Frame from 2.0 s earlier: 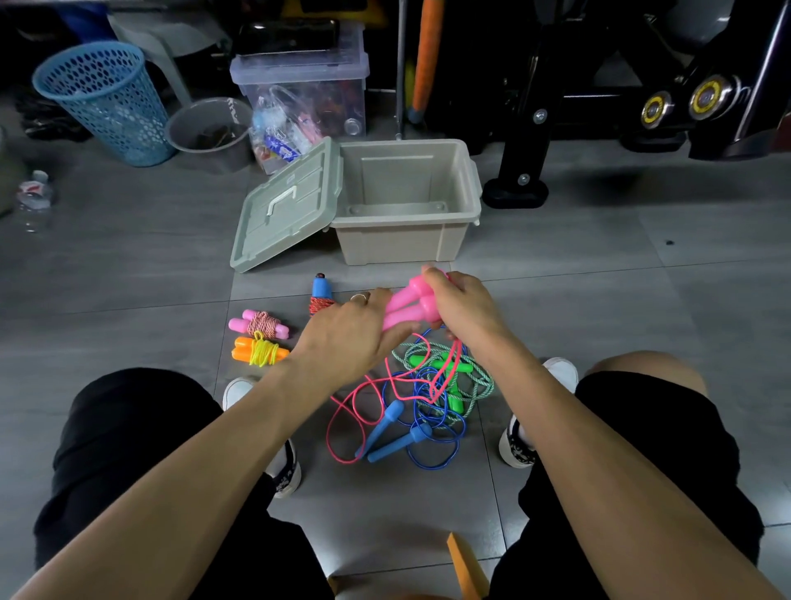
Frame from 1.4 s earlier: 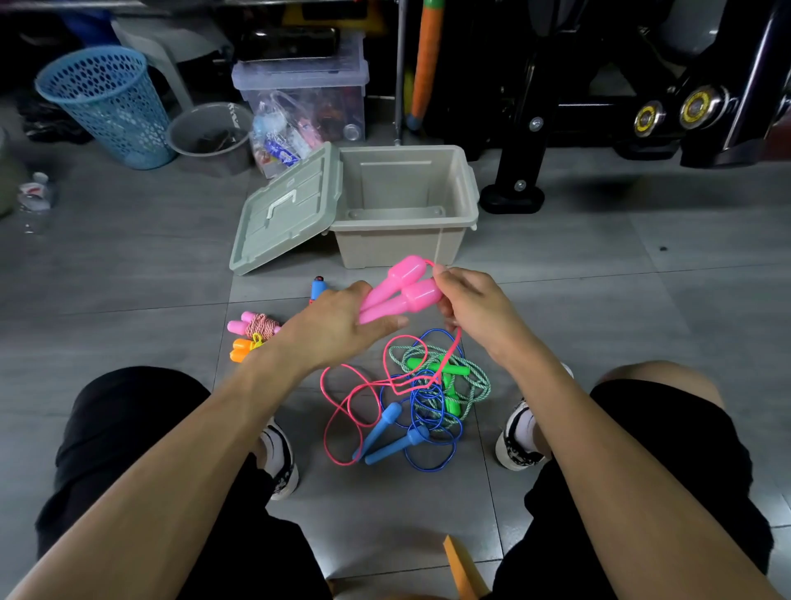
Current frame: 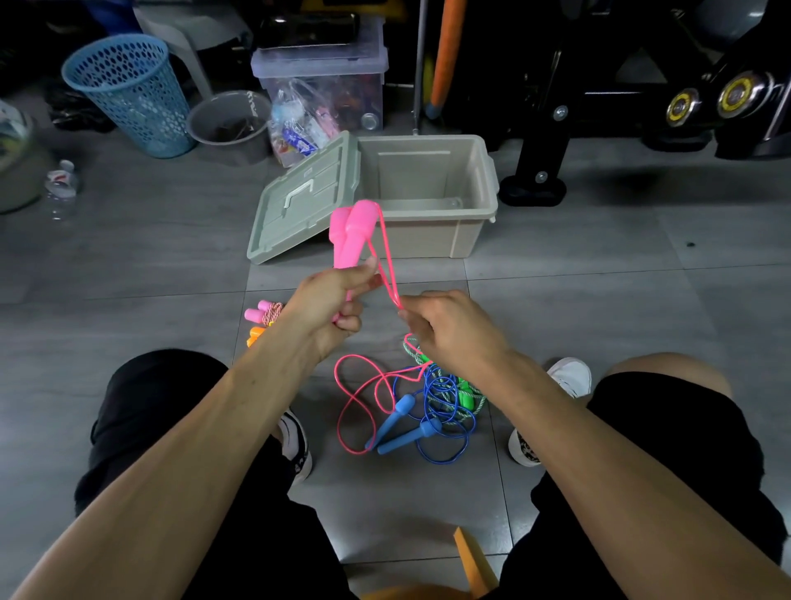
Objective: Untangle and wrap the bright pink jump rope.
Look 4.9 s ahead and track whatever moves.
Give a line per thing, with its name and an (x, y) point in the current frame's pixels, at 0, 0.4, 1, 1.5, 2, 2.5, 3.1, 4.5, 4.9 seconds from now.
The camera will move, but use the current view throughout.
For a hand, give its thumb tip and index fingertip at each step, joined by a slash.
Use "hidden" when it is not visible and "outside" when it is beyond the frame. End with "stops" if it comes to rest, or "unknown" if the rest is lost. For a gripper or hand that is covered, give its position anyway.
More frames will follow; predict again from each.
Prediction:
bright pink jump rope: (352, 245) (336, 240) (449, 352) (429, 309) (381, 262) (447, 329) (378, 245) (397, 256) (429, 302)
left hand: (377, 262)/(365, 270) (357, 230)/(349, 265) (449, 311)/(412, 354) (399, 278)/(407, 296) (348, 259)/(348, 269) (437, 307)/(411, 309) (348, 234)/(364, 277) (382, 236)/(397, 273) (431, 291)/(400, 294)
right hand: (405, 316)/(410, 327) (401, 338)/(412, 348) (453, 307)/(465, 303) (474, 274)/(477, 279) (413, 329)/(416, 342) (437, 271)/(441, 273) (472, 278)/(475, 302) (483, 296)/(484, 312) (451, 315)/(467, 328)

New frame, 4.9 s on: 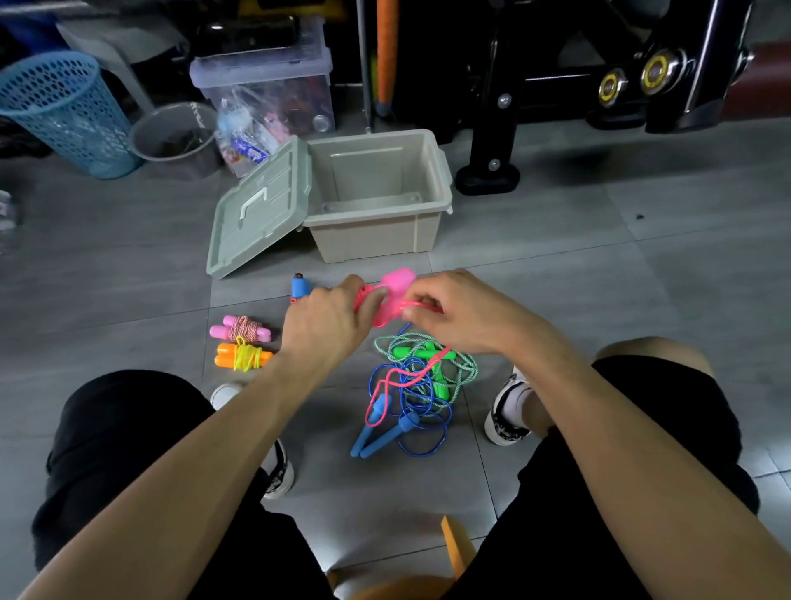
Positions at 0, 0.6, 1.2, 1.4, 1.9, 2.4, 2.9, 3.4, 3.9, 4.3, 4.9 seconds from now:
bright pink jump rope: (383, 299) (397, 325) (382, 310) (416, 340) (354, 272) (411, 341) (388, 331) (350, 260) (369, 294) (347, 282) (406, 317)
left hand: (384, 289)/(356, 294) (402, 318)/(391, 328) (379, 299)/(354, 307) (414, 326)/(389, 331) (349, 250)/(358, 276) (416, 334)/(396, 329) (399, 334)/(387, 344) (361, 255)/(358, 279) (361, 273)/(337, 304) (333, 261)/(316, 297) (398, 293)/(374, 309)
right hand: (404, 311)/(420, 321) (414, 286)/(419, 289) (406, 306)/(413, 319) (423, 282)/(429, 289) (435, 304)/(439, 323) (431, 301)/(431, 307) (446, 282)/(458, 289) (389, 337)/(406, 346) (389, 309)/(401, 310) (379, 338)/(396, 342) (419, 261)/(427, 276)

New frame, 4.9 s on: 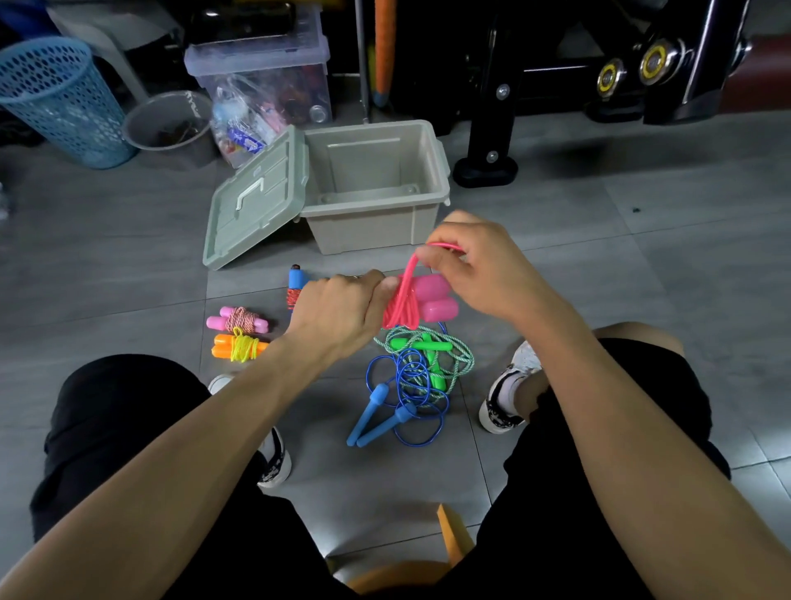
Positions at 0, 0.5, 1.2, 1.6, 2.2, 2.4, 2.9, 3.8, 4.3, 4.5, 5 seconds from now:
bright pink jump rope: (403, 304) (395, 306) (383, 294) (361, 282) (346, 271) (339, 266) (355, 272) (372, 279) (361, 281) (371, 287) (377, 284)
left hand: (395, 280)/(371, 297) (405, 314)/(384, 291) (362, 284)/(380, 306) (351, 296)/(356, 300) (354, 262)/(354, 261) (354, 268)/(337, 255) (372, 282)/(355, 262) (358, 255)/(365, 255) (362, 259)/(345, 265) (373, 270)/(354, 274) (360, 270)/(361, 270)
right hand: (416, 249)/(424, 263) (407, 266)/(423, 289) (401, 252)/(408, 264) (384, 273)/(382, 268) (380, 279)/(400, 296) (376, 299)/(411, 320) (395, 265)/(400, 270) (387, 250)/(392, 242) (397, 273)/(397, 270) (405, 265)/(400, 253) (390, 259)/(387, 233)

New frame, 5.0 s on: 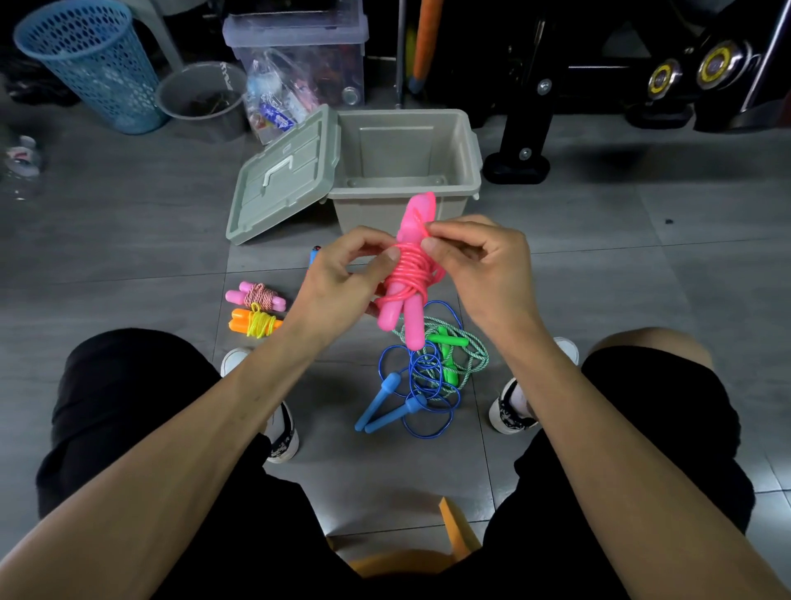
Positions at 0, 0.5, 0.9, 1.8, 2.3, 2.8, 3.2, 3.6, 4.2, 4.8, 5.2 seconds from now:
bright pink jump rope: (409, 271) (400, 303) (404, 296) (409, 296) (392, 311) (401, 313) (401, 310) (406, 316) (411, 304) (409, 307) (391, 303)
left hand: (393, 255)/(395, 255) (384, 267)/(391, 267) (389, 262)/(379, 259) (404, 273)/(401, 257) (389, 290)/(383, 282) (391, 291)/(390, 284) (386, 281)/(388, 275) (393, 287)/(397, 268) (390, 273)/(390, 247) (388, 273)/(392, 254) (374, 270)/(381, 263)
right hand: (424, 246)/(425, 220) (413, 268)/(398, 257) (409, 265)/(401, 261) (416, 262)/(406, 259) (398, 276)/(385, 263) (409, 274)/(394, 265) (404, 276)/(394, 262) (411, 284)/(397, 269) (411, 264)/(389, 256) (408, 269)/(389, 252) (406, 284)/(389, 249)

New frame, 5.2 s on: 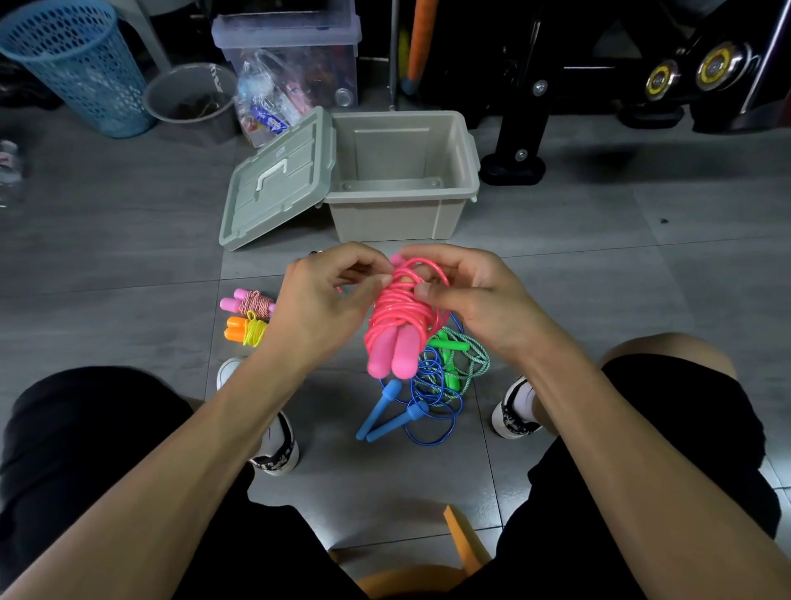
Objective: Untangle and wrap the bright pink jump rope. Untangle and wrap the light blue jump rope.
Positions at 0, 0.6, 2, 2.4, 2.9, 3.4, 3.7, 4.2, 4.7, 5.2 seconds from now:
bright pink jump rope: (400, 314) (404, 318) (365, 316) (352, 299) (342, 301) (353, 307) (336, 319) (315, 329) (311, 325) (314, 335)
left hand: (383, 280)/(389, 274) (387, 291)/(384, 283) (384, 284)/(389, 299) (360, 262)/(365, 281) (347, 277)/(357, 295) (357, 289)/(368, 291) (348, 297)/(341, 295) (322, 308)/(308, 321) (309, 329)/(306, 341) (374, 390)/(374, 392)
right hand: (415, 294)/(397, 258) (405, 299)/(394, 262) (386, 309)/(392, 308) (386, 315)/(397, 322) (377, 319)/(384, 331) (404, 284)/(399, 294) (396, 312)/(392, 318) (384, 319)/(383, 323) (379, 337)/(374, 335) (427, 384)/(425, 384)

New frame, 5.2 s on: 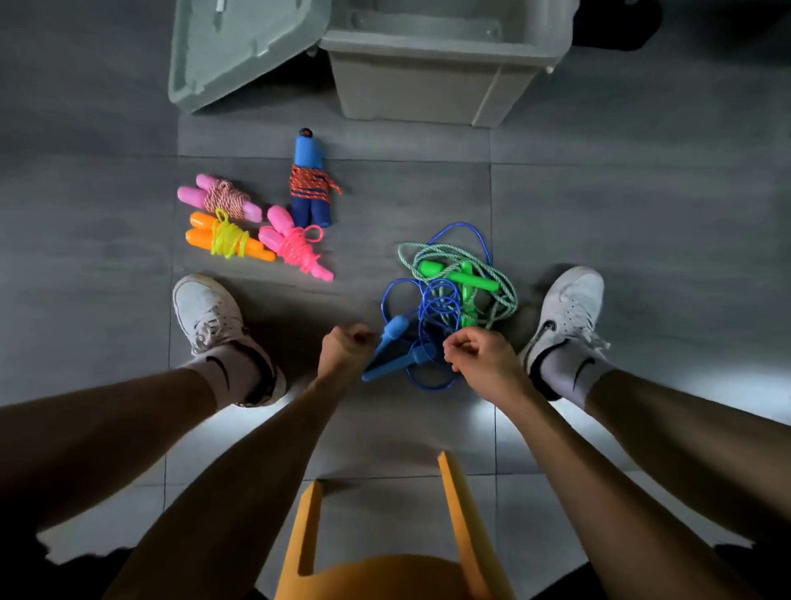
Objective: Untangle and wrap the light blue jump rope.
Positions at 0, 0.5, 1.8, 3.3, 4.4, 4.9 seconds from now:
light blue jump rope: (420, 336) (426, 345) (370, 286) (500, 201) (471, 225) (455, 199)
left hand: (379, 339)/(378, 340) (394, 347)/(388, 349) (202, 300)/(205, 307) (483, 257)/(502, 214) (470, 288)/(479, 290) (333, 259)/(359, 278)
right hand: (448, 352)/(446, 352) (481, 375)/(478, 377) (459, 358)/(447, 358) (565, 247)/(533, 271) (503, 268)/(488, 303) (583, 237)/(542, 255)

